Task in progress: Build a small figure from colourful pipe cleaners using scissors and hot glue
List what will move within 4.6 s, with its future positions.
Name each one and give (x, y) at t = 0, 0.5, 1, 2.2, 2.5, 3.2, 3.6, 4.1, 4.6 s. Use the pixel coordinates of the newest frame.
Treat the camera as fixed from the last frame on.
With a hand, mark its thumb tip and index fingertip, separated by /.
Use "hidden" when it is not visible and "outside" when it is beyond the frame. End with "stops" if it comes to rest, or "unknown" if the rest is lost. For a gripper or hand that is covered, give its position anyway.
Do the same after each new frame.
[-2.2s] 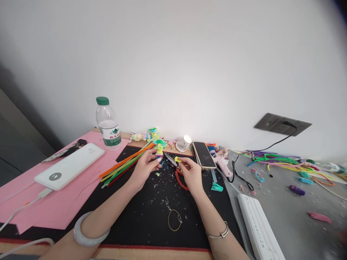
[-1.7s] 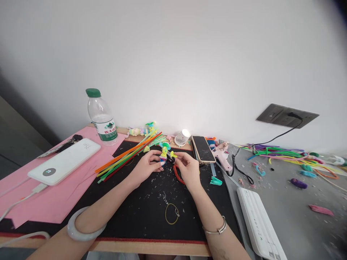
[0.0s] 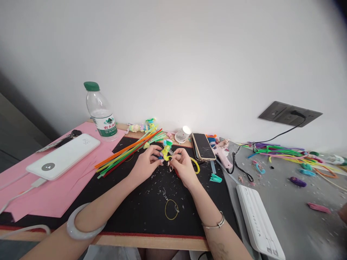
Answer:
left hand: (163, 161)/(162, 151) (164, 161)/(163, 152) (165, 162)/(162, 152) (165, 164)/(162, 154) (165, 163)/(164, 154) (164, 162)/(163, 153) (166, 163)/(163, 157) stops
right hand: (170, 160)/(176, 155) (170, 159)/(175, 156) (171, 158)/(176, 156) (169, 159)/(170, 167) (170, 158)/(171, 166) (170, 159)/(170, 166) (170, 159)/(171, 166) (170, 159)/(172, 166) (165, 159)/(170, 163)

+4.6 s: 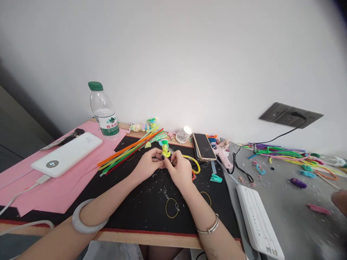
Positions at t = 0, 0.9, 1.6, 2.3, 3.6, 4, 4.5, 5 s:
small multicoloured pipe cleaner figure: (165, 151) (167, 152) (165, 151) (159, 147) (157, 147) (161, 149) (163, 149) (166, 157)
left hand: (168, 162)/(165, 156) (168, 164)/(165, 159) (168, 162)/(165, 156) (165, 156)/(160, 152) (164, 155)/(159, 151) (167, 159)/(162, 153) (166, 159)/(163, 150) (168, 164)/(166, 162)
right hand: (166, 158)/(171, 162) (166, 157)/(170, 163) (166, 156)/(172, 161) (187, 148)/(183, 151) (187, 150)/(184, 157) (180, 153)/(183, 162) (181, 150)/(175, 157) (184, 149)/(182, 157)

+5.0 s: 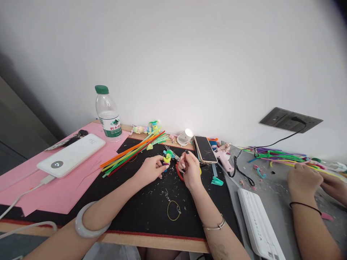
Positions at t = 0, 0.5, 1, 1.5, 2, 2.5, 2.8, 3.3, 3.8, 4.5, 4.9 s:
orange pipe cleaner: hidden hidden hidden hidden hidden hidden (133, 141) (136, 143) (163, 156) (154, 144) (154, 144)
light orange pipe cleaner: (130, 151) (130, 151) (130, 151) (130, 151) (130, 151) (132, 145) (133, 141) (135, 144) (136, 147) stops
left hand: (169, 166)/(168, 164) (167, 161)/(162, 158) (167, 163)/(164, 171) (166, 161)/(162, 169) (138, 144)/(139, 142) unknown
right hand: (186, 152)/(184, 159) (182, 153)/(180, 161) (173, 157)/(171, 166) (172, 157)/(169, 164) (181, 154)/(183, 161) (181, 155)/(183, 161) (181, 155)/(182, 161) (180, 155)/(181, 160) (181, 153)/(181, 155) (203, 149)/(190, 148) (200, 149)/(191, 145)

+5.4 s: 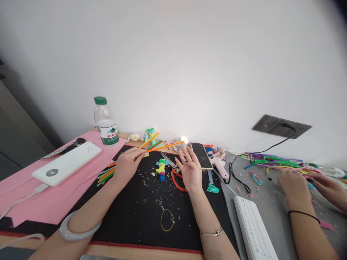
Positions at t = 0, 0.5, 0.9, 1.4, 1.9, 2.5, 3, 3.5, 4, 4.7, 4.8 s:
orange pipe cleaner: (149, 151) (150, 152) (169, 161) (189, 163) (194, 164) (192, 162) (182, 164) (184, 161) (178, 158) (179, 157) (184, 159)
left hand: (144, 152)/(147, 152) (146, 153)/(149, 154) (155, 162)/(157, 163) (156, 160)/(156, 157) (153, 158)/(152, 158) (154, 159)/(148, 165) (156, 158)/(157, 157) (158, 161)/(152, 168) (165, 190)/(156, 192) (165, 194)/(158, 197) (166, 181)/(163, 184)
right hand: (187, 161)/(189, 148) (186, 155)/(185, 149) (179, 158)/(176, 160) (176, 159)/(176, 162) (183, 156)/(183, 160) (183, 157)/(183, 161) (171, 161)/(173, 165) (171, 162)/(172, 164) (168, 165)/(169, 170) (167, 165)/(170, 170) (171, 162)/(174, 167)

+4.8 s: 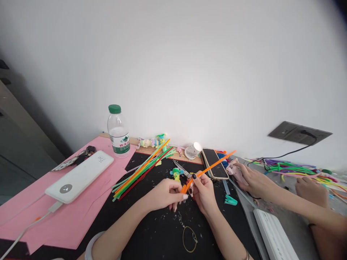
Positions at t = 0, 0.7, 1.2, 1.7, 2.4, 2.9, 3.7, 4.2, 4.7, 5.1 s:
orange pipe cleaner: (204, 172) (211, 176) (216, 186) (215, 186) (211, 179) (214, 179) (217, 198) (233, 217) (236, 209) (235, 212)
left hand: (188, 198)/(184, 199) (180, 181)/(181, 182) (178, 173)/(178, 170) (178, 172)/(176, 170) (176, 178)/(177, 180) (177, 179)/(178, 179) (174, 169)/(170, 177) (182, 177)/(178, 185) (183, 180)/(179, 187) (182, 178)/(176, 185)
right hand: (192, 175)/(193, 180) (191, 175)/(193, 179) (189, 178)/(190, 178) (190, 177)/(189, 179) (194, 174)/(194, 178) (195, 174)/(194, 178) (189, 177)/(188, 181) (184, 178)/(181, 179) (186, 178)/(186, 185) (186, 179)/(188, 190)

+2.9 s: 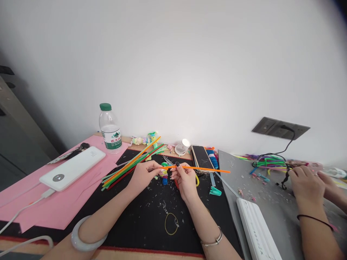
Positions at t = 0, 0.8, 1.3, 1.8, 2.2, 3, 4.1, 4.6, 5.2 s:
orange pipe cleaner: (195, 168) (197, 184) (209, 201) (213, 193) (212, 196) (211, 178) (205, 199) (199, 175) (195, 179)
left hand: (162, 170)/(163, 170) (159, 160)/(156, 168) (166, 166)/(162, 175) (167, 170)/(163, 176) (166, 167)/(160, 175) (169, 175)/(162, 181) (166, 168)/(161, 173) (159, 160)/(161, 163) (161, 161)/(160, 166)
right hand: (177, 164)/(178, 168) (172, 166)/(171, 170) (167, 168)/(166, 170) (169, 168)/(170, 175) (169, 169)/(171, 179) (167, 172)/(172, 185) (172, 166)/(171, 180) (177, 163)/(177, 175) (168, 167)/(165, 180)

